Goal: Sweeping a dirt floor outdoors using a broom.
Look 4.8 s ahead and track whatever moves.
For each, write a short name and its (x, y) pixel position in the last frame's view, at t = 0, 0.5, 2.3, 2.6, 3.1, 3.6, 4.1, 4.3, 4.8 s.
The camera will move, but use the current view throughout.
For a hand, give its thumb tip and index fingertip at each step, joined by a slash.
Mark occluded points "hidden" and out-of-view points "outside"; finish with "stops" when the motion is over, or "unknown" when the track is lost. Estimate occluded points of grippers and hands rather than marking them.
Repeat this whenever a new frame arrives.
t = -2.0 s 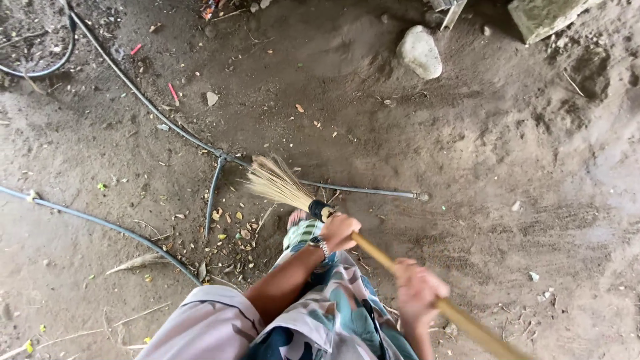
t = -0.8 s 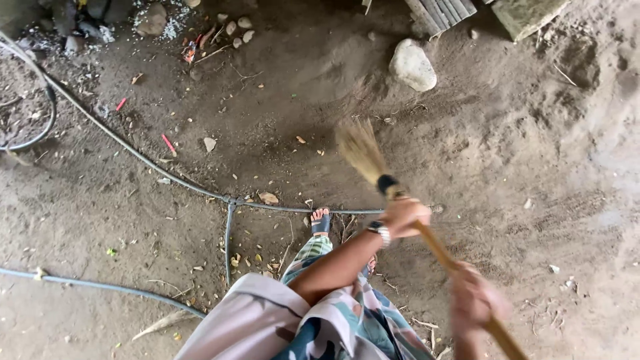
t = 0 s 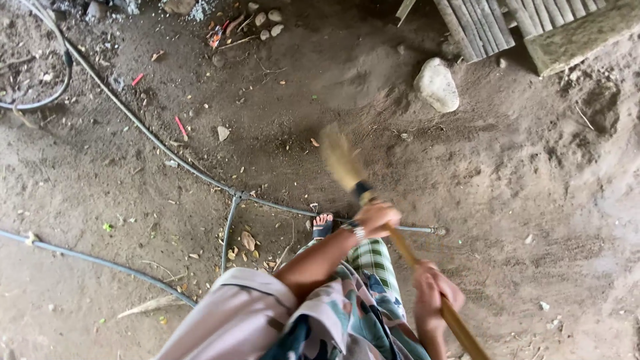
straw broom with wooden handle: (397, 238) (424, 183) (358, 92) (346, 50) (313, 54) (314, 1) outside outside outside
left hand: (393, 227)/(389, 228) (411, 183)/(408, 185) (356, 95)/(356, 95) (339, 69)/(338, 70) (322, 64)/(322, 60) (318, 20)/(316, 23) outside outside outside
right hand: (433, 279)/(429, 278) (523, 220)/(505, 244) (396, 84)/(404, 81) (429, 0)/(419, 29) outside/(359, 19) outside outside outside outside

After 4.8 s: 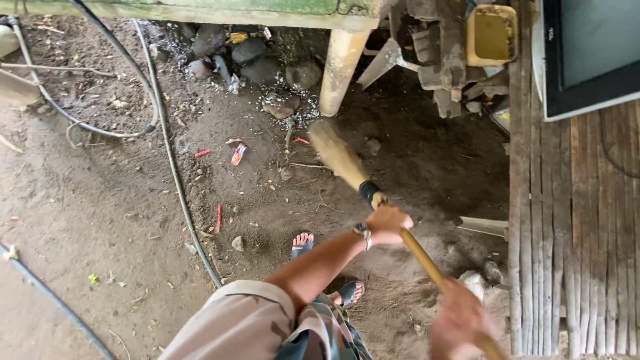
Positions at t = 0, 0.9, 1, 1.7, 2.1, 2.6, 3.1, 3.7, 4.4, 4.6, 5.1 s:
straw broom with wooden handle: (410, 241) (368, 207) (390, 209) (403, 186) (365, 189) (343, 140) (311, 87) (317, 125) (359, 153) (339, 173) (329, 184)
left hand: (400, 235)/(394, 236) (361, 201)/(362, 204) (383, 204)/(378, 206) (389, 181)/(391, 182) (354, 190)/(354, 190) (342, 141)/(342, 142) (316, 99)/(311, 101) (323, 131)/(319, 132) (354, 152)/(348, 156) (337, 173)/(335, 175) (331, 184)/(328, 187)
right hand: (460, 299)/(445, 296) (413, 233)/(410, 255) (477, 255)/(459, 270) (503, 214)/(489, 233) (421, 191)/(418, 207) (367, 157)/(362, 167) (360, 113)/(352, 122) (400, 147)/(388, 172) (466, 207)/(448, 233) (462, 211)/(443, 234) (393, 217)/(387, 234)

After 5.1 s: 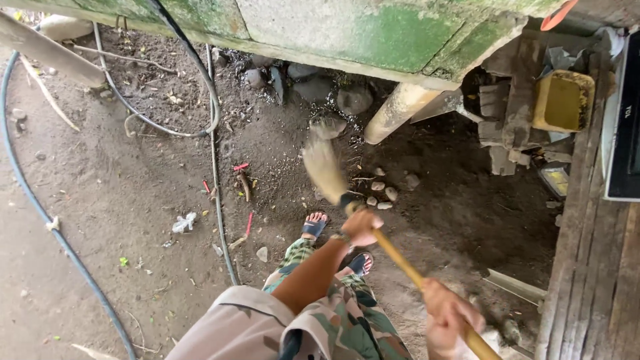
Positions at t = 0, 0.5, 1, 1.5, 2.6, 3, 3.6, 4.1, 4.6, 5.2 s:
straw broom with wooden handle: (383, 241) (388, 235) (360, 218) (320, 210) (331, 200) (337, 248) (348, 277) (441, 294) (411, 316) (321, 344)
left hand: (378, 232)/(375, 234) (381, 231)/(377, 234) (349, 209)/(347, 212) (307, 205)/(305, 206) (326, 193)/(325, 197) (332, 234)/(327, 232) (339, 269)/(335, 266) (422, 280)/(420, 279) (395, 300)/(389, 300) (313, 335)/(307, 332)

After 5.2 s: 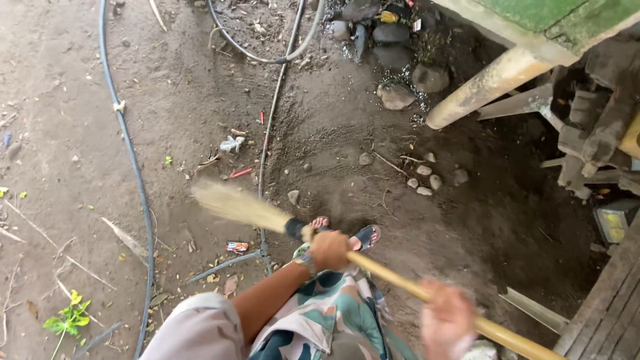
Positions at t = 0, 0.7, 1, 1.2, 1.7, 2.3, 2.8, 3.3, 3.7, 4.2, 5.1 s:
straw broom with wooden handle: (362, 261) (347, 251) (365, 229) (337, 223) (370, 226) (345, 289) (348, 338) outside outside outside outside
left hand: (350, 257)/(343, 254) (343, 241)/(334, 242) (353, 219)/(350, 220) (340, 210)/(339, 207) (369, 216)/(362, 217) (339, 280)/(335, 275) (342, 319)/(340, 312) (398, 352)/(393, 351) (333, 358)/(332, 354) (306, 345)/(306, 339) outside/(367, 357)
right hand: (458, 296)/(451, 316) (422, 285)/(417, 307) (433, 282)/(422, 305) (375, 257)/(368, 273) (438, 300)/(421, 324) (457, 344)/outside outside outside outside outside outside

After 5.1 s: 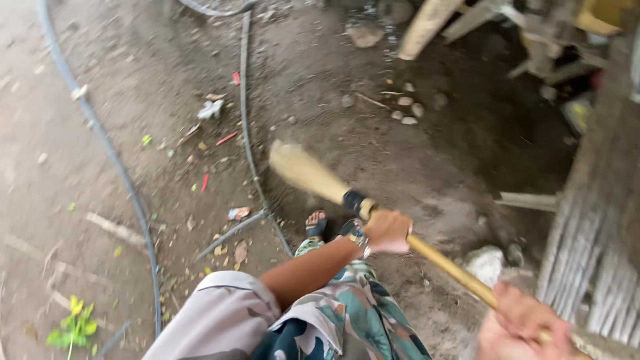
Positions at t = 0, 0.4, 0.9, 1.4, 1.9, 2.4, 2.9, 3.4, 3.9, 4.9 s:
straw broom with wooden handle: (420, 246) (415, 248) (390, 252) (281, 144) (226, 344) outside outside outside (348, 339) (446, 243)
left hand: (403, 243)/(399, 237) (394, 241)/(394, 237) (379, 251)/(379, 244) (279, 172)/(275, 176) outside outside outside outside outside (529, 241)/(532, 226)
right hand: (568, 329)/(520, 336) (526, 296)/(496, 312) (511, 290)/(477, 308) (429, 180)/(426, 164) (373, 208)/(366, 206) (361, 332)/(334, 331) outside (346, 324)/(343, 337) (330, 307)/(326, 313) (416, 244)/(419, 249)

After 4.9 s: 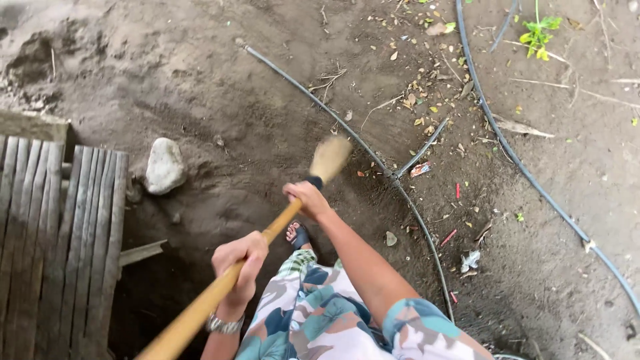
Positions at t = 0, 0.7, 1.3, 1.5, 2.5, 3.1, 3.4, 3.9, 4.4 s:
straw broom with wooden handle: (286, 216) (343, 270) (366, 294) (378, 299) (405, 318) (365, 200) (345, 162) (368, 96) (396, 67)
left hand: (262, 261)/(250, 272) (311, 319)/(307, 328) (320, 313)/(316, 331) (347, 353)/outside (385, 319)/(377, 334) (349, 266)/(340, 279) (347, 178)/(336, 190) (337, 70)/(325, 88) (380, 16)/(371, 33)
right hand: (288, 196)/(286, 193) (339, 243)/(339, 243) (374, 281)/(372, 279) (370, 274)/(375, 274) (405, 312)/(406, 308) (354, 189)/(357, 187) (335, 160)/(340, 162) (368, 119)/(370, 115) (390, 102)/(390, 98)

